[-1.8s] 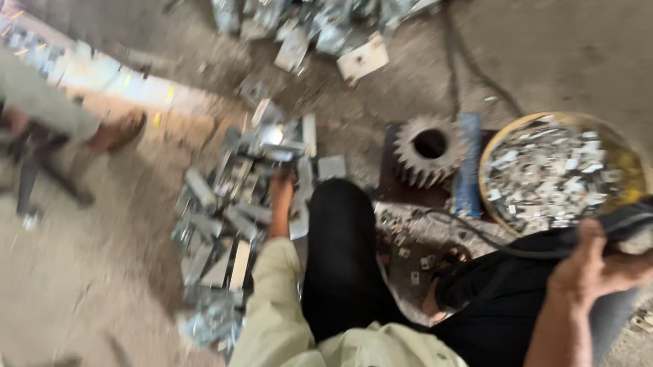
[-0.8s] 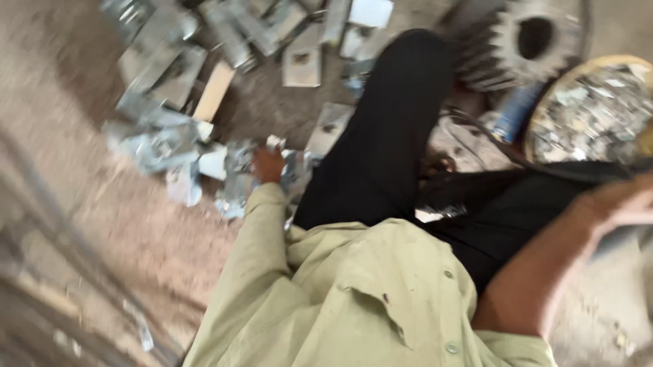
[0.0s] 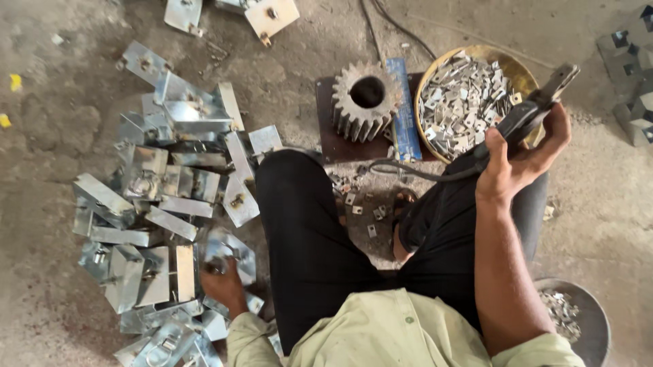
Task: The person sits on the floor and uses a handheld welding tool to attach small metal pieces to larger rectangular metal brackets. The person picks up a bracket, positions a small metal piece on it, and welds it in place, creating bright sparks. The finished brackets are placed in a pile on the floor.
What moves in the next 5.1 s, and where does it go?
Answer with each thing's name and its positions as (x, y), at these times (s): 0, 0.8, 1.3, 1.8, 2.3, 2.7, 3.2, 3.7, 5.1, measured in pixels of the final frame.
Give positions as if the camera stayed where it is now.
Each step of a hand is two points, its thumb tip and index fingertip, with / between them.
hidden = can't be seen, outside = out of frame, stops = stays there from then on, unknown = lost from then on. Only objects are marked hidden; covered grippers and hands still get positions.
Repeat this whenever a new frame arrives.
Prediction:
black welding electrode holder: (523, 118) (607, 113) (624, 103) (616, 105) (571, 103) (519, 119) (505, 124) (504, 123) (477, 150)
rectangular metal bracket: (228, 255) (385, 53) (382, 65) (382, 70) stops
small metal tab with hole: hidden hidden hidden hidden (365, 112) (349, 100) (357, 98) (350, 100) hidden
left hand: (232, 255)/(214, 262) (390, 71)/(390, 53) (417, 95)/(422, 88) (436, 107)/(435, 103) (370, 113)/(370, 115) (354, 105)/(356, 103) (356, 97)/(355, 106) (352, 99)/(351, 107) (348, 104)/(345, 107)
right hand: (493, 135)/(554, 113) (592, 120)/(638, 110) (612, 111)/(645, 106) (608, 110)/(641, 107) (543, 114)/(600, 102) (489, 131)/(544, 110) (481, 134)/(528, 109) (483, 137)/(526, 112) (448, 162)/(492, 127)

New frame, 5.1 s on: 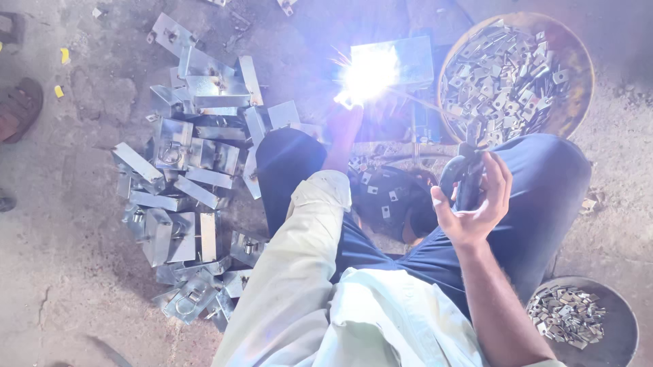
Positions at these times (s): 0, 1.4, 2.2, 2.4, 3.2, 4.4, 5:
black welding electrode holder: (467, 177) (480, 167) (513, 159) (511, 158) (460, 165) (445, 157) (535, 142)
rectangular metal bracket: (393, 65) (393, 65) (374, 80) (368, 79) (358, 58) stops
small metal tab with hole: hidden (357, 94) (380, 122) (404, 96) (395, 74) hidden (395, 82)
left hand: (355, 96)/(353, 97) (358, 95)/(351, 97) (327, 56)/(328, 72) (344, 94)/(357, 98) (350, 83)/(347, 78) (354, 84)/(351, 79) (352, 87)/(350, 84)
right hand: (436, 186)/(486, 155) (448, 185)/(504, 156) (468, 175)/(543, 158) (469, 173)/(543, 157) (433, 181)/(477, 144) (420, 178)/(455, 136) (488, 156)/(567, 129)

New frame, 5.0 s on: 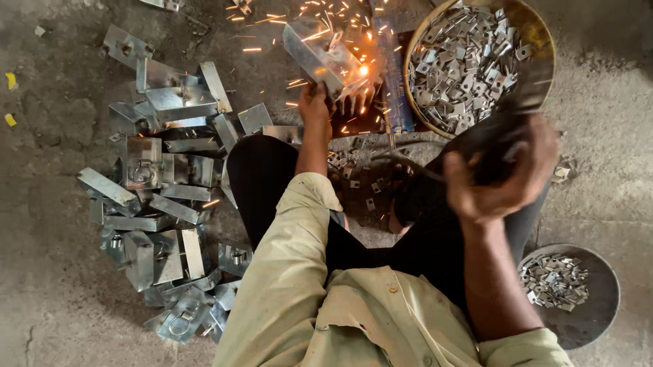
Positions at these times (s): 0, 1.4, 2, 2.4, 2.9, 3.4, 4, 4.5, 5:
black welding electrode holder: (502, 135) (597, 111) (548, 123) (440, 132) (437, 145) (430, 163) (432, 165) (430, 165) (435, 163)
rectangular metal bracket: (323, 57) (352, 58) stops
small metal tab with hole: (365, 73) (377, 21) stops
small metal tab with hole: hidden hidden (347, 103) (317, 92) (319, 94) (326, 90) stops
left hand: (322, 84)/(319, 81) (433, 103)/(435, 93) (345, 105)/(344, 98) (309, 92)/(314, 93) (321, 100)/(320, 103) (322, 94)/(323, 97) (323, 94)/(325, 99) (323, 98)/(328, 100) (322, 100)/(318, 102)
right hand: (458, 151)/(530, 120) (566, 125)/(640, 111) (516, 138)/(591, 118) (408, 148)/(460, 119) (404, 161)/(460, 133) (406, 182)/(454, 146) stops

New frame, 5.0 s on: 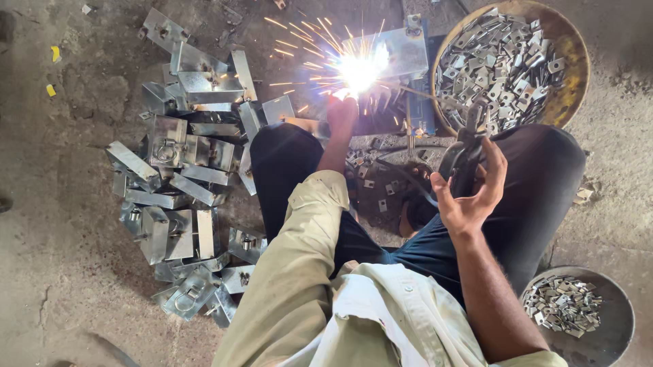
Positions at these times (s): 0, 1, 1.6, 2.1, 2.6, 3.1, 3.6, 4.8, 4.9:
black welding electrode holder: (464, 158) (480, 157) (496, 154) (500, 152) (486, 160) (445, 155) (442, 148) (456, 142) (468, 141)
rectangular metal bracket: (386, 57) (386, 57) (386, 58) (380, 69) (353, 42) (349, 40) stops
small metal tab with hole: (413, 23) (413, 23) (414, 23) (345, 49) (320, 15) (321, 6) stops
small metal tab with hole: (357, 88) (359, 88) (356, 86) (419, 89) (391, 60) (388, 56) hidden hidden (387, 66)
left hand: (350, 96)/(345, 99) (354, 90)/(356, 98) (349, 32)/(332, 27) (362, 102)/(378, 105) (356, 79)/(359, 77) (356, 75)/(356, 72) (358, 76)/(357, 69) (357, 78)/(349, 69) (355, 78)/(352, 72)
right hand: (434, 173)/(485, 140) (445, 174)/(505, 145) (461, 168)/(528, 150) (467, 165)/(533, 148) (454, 168)/(517, 141) (422, 170)/(465, 137) (419, 164)/(461, 131) (427, 156)/(477, 127) (435, 155)/(493, 129)

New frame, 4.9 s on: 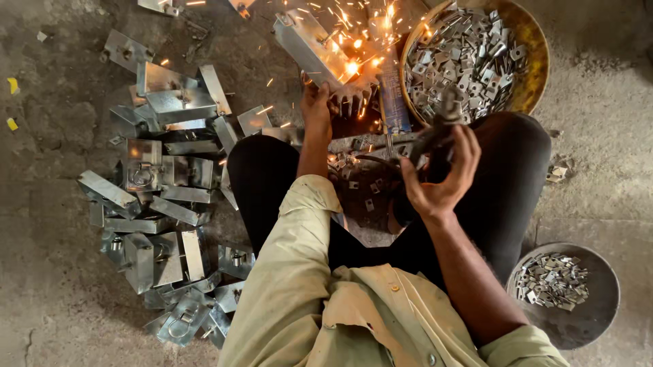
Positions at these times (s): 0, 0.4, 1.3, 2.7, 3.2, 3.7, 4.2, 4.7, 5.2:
black welding electrode holder: (437, 139) (448, 140) (452, 142) (433, 128) (421, 156) (448, 137) (547, 107) (603, 69) (624, 56)
rectangular metal bracket: (311, 49) (308, 54) outside hidden hidden hidden hidden hidden hidden
rectangular metal bracket: (236, 260) (236, 260) hidden (225, 262) (242, 260) (212, 131) (386, 32) (384, 15) (384, 15)
left hand: (325, 84)/(321, 79) (331, 90)/(327, 79) outside (265, 250)/(258, 251) (246, 257)/(241, 254) (204, 145)/(204, 141) (339, 26)/(348, 23) (411, 43)/(413, 32) (445, 56)/(446, 36)
right hand: (408, 155)/(459, 126) (416, 155)/(474, 124) (426, 158)/(476, 123) (429, 126)/(448, 112) (398, 169)/(440, 136) (423, 157)/(473, 119) (513, 121)/(589, 100) (558, 88)/(639, 71) (581, 73)/outside

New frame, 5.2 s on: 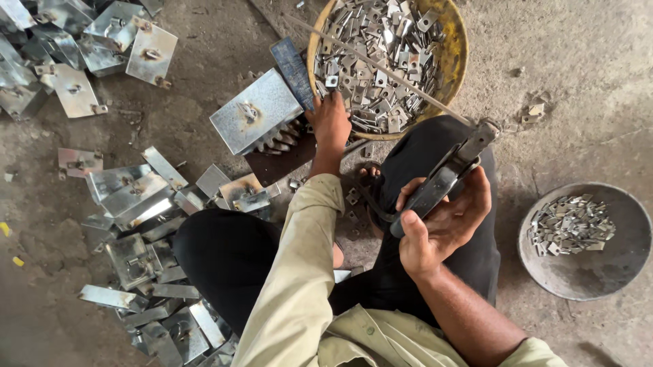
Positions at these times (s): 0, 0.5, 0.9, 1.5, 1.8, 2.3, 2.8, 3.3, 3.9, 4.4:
black welding electrode holder: (445, 176) (436, 184) (431, 192) (427, 179) (395, 190) (360, 205) (347, 207) (356, 196) (358, 233) (344, 238)
small metal tab with hole: hidden hidden hidden (341, 112) (287, 163) (252, 154) (249, 155) (252, 154) (252, 156) (254, 159)
left hand: (345, 112)/(337, 93) (344, 125)/(336, 122) (337, 157)/(335, 145) (345, 121)/(336, 105) (286, 170)/(281, 168) (254, 160)/(259, 158) (248, 163)/(254, 160) (249, 161)/(251, 158) (251, 163)/(253, 162) (250, 166)/(253, 164)
right hand: (407, 208)/(477, 170) (397, 213)/(463, 178) (397, 221)/(463, 183) (397, 209)/(456, 168) (371, 213)/(424, 173) (339, 220)/(378, 180) (329, 222)/(361, 184) (337, 215)/(374, 171) (339, 257)/(378, 217) (331, 256)/(354, 213)

